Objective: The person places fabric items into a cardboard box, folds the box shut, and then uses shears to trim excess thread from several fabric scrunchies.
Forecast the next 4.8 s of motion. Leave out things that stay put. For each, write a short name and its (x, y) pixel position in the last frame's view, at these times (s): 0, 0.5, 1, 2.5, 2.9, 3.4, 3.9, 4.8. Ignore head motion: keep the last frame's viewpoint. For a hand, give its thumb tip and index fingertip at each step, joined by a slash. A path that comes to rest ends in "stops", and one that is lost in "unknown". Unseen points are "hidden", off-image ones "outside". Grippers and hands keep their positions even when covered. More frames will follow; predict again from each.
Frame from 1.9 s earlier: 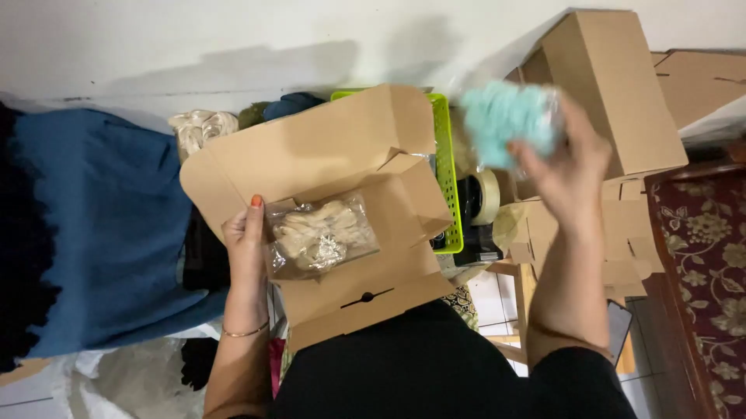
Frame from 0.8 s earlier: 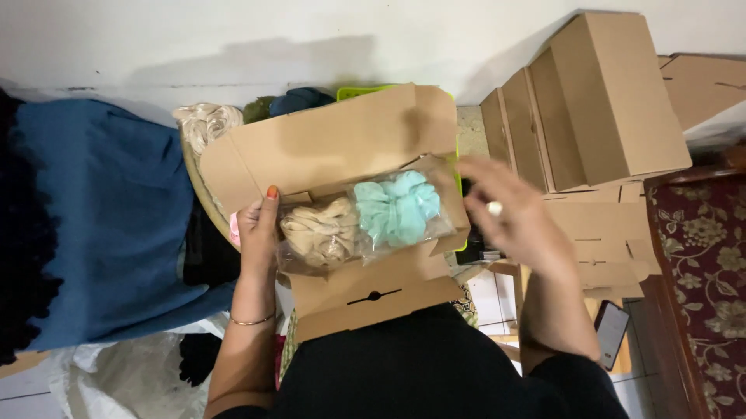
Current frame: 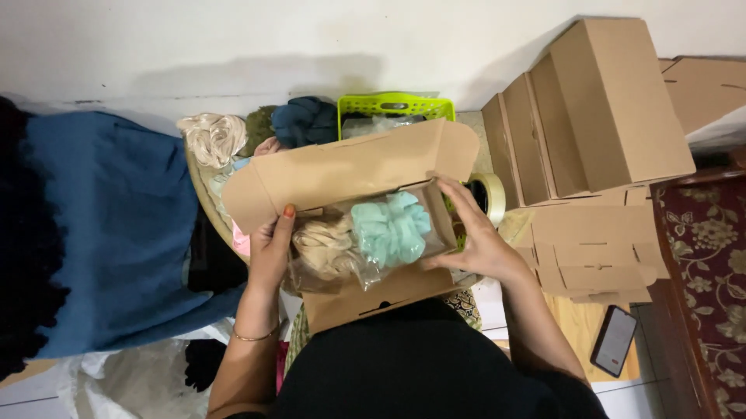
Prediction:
brown cardboard mailer box: (359, 223) (356, 220) (356, 223) (362, 221) (381, 241) (390, 263) (383, 226) (386, 231)
bagged mint green scrunchie: (390, 230) (390, 228) (389, 228) (392, 211) (414, 233) (425, 246) (410, 219) (413, 216)
bagged beige scrunchie: (325, 246) (325, 244) (324, 247) (325, 235) (338, 253) (340, 263) (339, 230) (342, 222)
left hand: (288, 206)/(293, 193) (288, 206)/(292, 193) (286, 212)/(292, 199) (328, 262)/(309, 215) (328, 285)/(316, 239) (341, 282)/(335, 233) (323, 307)/(303, 210) (330, 262)/(303, 206)
right hand: (422, 267)/(436, 180) (429, 296)/(433, 214) (427, 265)/(416, 239) (418, 258)/(423, 210) (447, 293)/(496, 207) (453, 310)/(470, 207) (436, 276)/(461, 199) (441, 247)/(463, 196)

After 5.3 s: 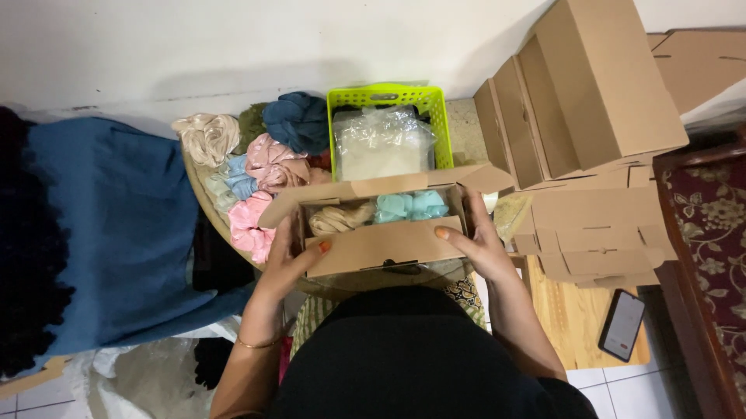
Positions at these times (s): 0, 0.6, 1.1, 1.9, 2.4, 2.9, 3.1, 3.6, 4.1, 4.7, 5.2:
left hand: (331, 245)/(302, 199) (329, 247)/(305, 197) (329, 235)/(304, 194) (327, 222)/(293, 197) (318, 219)/(305, 205) (297, 210)/(291, 179) (304, 211)/(298, 185) (319, 221)/(304, 196) (317, 225)/(302, 199) (304, 233)/(298, 198) (336, 256)/(325, 214)
right hand: (442, 234)/(465, 178) (457, 272)/(477, 209) (445, 274)/(471, 205) (439, 267)/(472, 200) (441, 269)/(474, 209) (439, 271)/(471, 208) (439, 271)/(473, 209) (431, 268)/(467, 201) (439, 270)/(472, 207) (432, 266)/(471, 196) (429, 261)/(467, 194)

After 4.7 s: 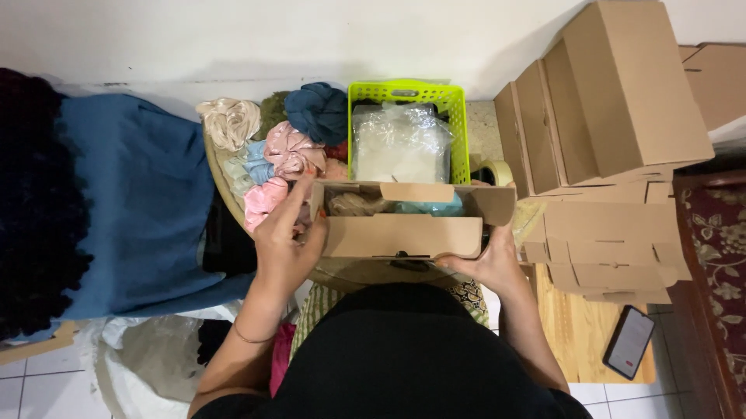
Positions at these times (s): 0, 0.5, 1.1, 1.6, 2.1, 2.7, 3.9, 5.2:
brown cardboard mailer box: (404, 220) (402, 216) (400, 212) (403, 212) (402, 211) (404, 214) (391, 204) (399, 198)
left hand: (314, 219)/(312, 184) (345, 243)/(336, 201) (350, 240)/(342, 211) (358, 239)/(350, 210) (358, 240)/(350, 210) (355, 226)/(331, 168) (306, 214)/(299, 185) (368, 164)/(364, 153)
right hand: (438, 262)/(482, 196) (436, 257)/(478, 192) (439, 260)/(448, 210) (409, 255)/(398, 208) (408, 253)/(393, 223) (397, 268)/(393, 222) (512, 246)/(499, 160) (441, 270)/(493, 132)

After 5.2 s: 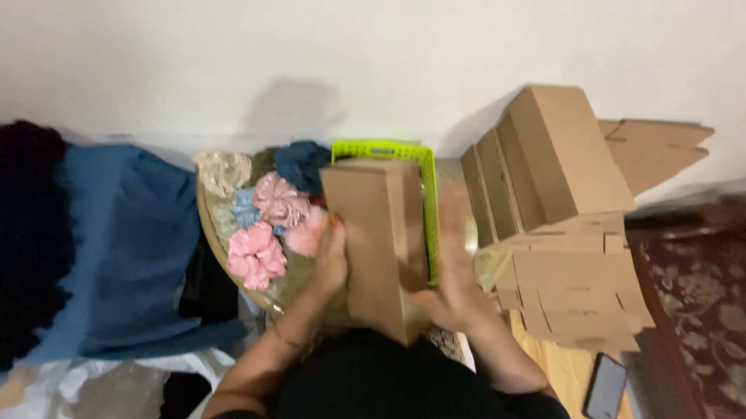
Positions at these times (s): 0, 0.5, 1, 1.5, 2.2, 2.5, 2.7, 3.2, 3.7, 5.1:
brown cardboard mailer box: (375, 247) (392, 257) (410, 272) (440, 261) (428, 252) (411, 218) (474, 199) (596, 148) (588, 142) (597, 143)
left hand: (348, 216)/(346, 207) (381, 243)/(348, 203) (420, 277)/(407, 203) (406, 260)/(397, 206) (417, 252)/(401, 209) (405, 223)/(386, 185) (426, 252)/(416, 202) (398, 269)/(403, 241) (371, 261)/(376, 236) (363, 262)/(368, 245)
right hand: (410, 309)/(449, 190) (408, 267)/(445, 204) (433, 271)/(424, 209) (506, 260)/(511, 236) (462, 301)/(483, 219) (456, 298)/(476, 242) (528, 282)/(535, 241) (666, 192)/(637, 194) (663, 185)/(637, 176) (549, 216)/(652, 210)

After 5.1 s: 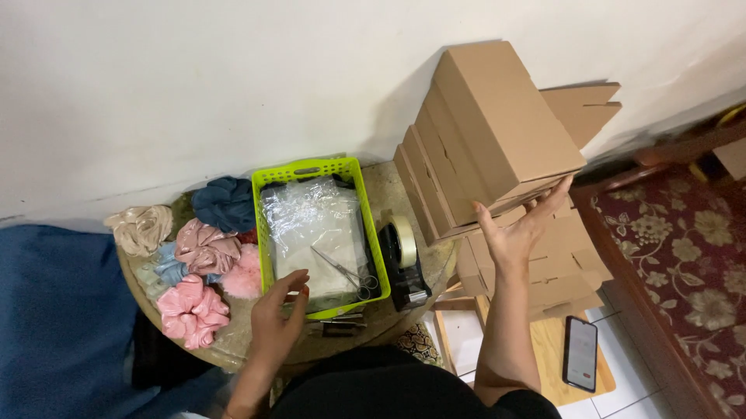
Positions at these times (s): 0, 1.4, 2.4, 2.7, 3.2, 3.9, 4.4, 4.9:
small metal scissors: (347, 274) (331, 263) (352, 209) (332, 194) (357, 190) (410, 205) (462, 222) (426, 262)
clear plastic bag: (314, 236) (314, 236) (293, 250) (304, 243) (302, 242) (327, 229) (364, 213) (323, 194)
left hand: (304, 292)/(307, 272) (318, 288)/(309, 265) (301, 276)/(305, 278) (303, 276)/(307, 277) (296, 280)/(305, 253) (317, 266)/(344, 237) (317, 301)/(328, 231) (290, 231)/(289, 223)
right hand: (478, 203)/(569, 179) (342, 273)/(336, 261) (342, 222)/(342, 206) (333, 206)/(331, 187) (353, 196)/(349, 176) (390, 199)/(394, 186) (432, 195)/(445, 183) (401, 239)/(402, 228)

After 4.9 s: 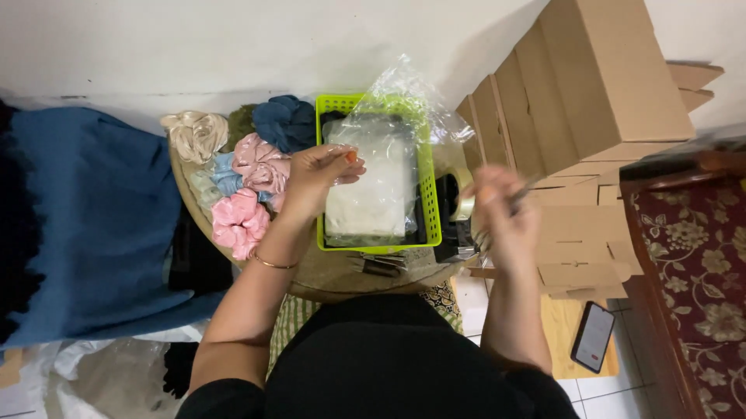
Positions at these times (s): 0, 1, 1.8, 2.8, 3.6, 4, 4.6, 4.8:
small metal scissors: (511, 204) (422, 202) (399, 209) (399, 209) (390, 190) (401, 205) (393, 263) (356, 286)
clear plastic bag: (399, 122) (381, 160) (375, 163) (370, 171) stops
dusty pink satin scrunchie: (261, 163) (261, 163) (261, 163) (265, 156) (257, 209) (260, 229) (342, 300) (361, 321)
left hand: (353, 157)/(353, 148) (342, 161)/(342, 130) (365, 163)/(370, 145) (261, 155)/(242, 126) (248, 192)/(238, 174) (251, 215)/(238, 193) (356, 292)/(361, 247) (376, 281)/(386, 274)
right hand: (480, 179)/(480, 169) (434, 227)/(420, 214) (382, 247)/(366, 229) (384, 285)/(372, 274) (401, 214)/(396, 200) (412, 201)/(400, 185) (382, 277)/(397, 258) (366, 298)/(367, 285)

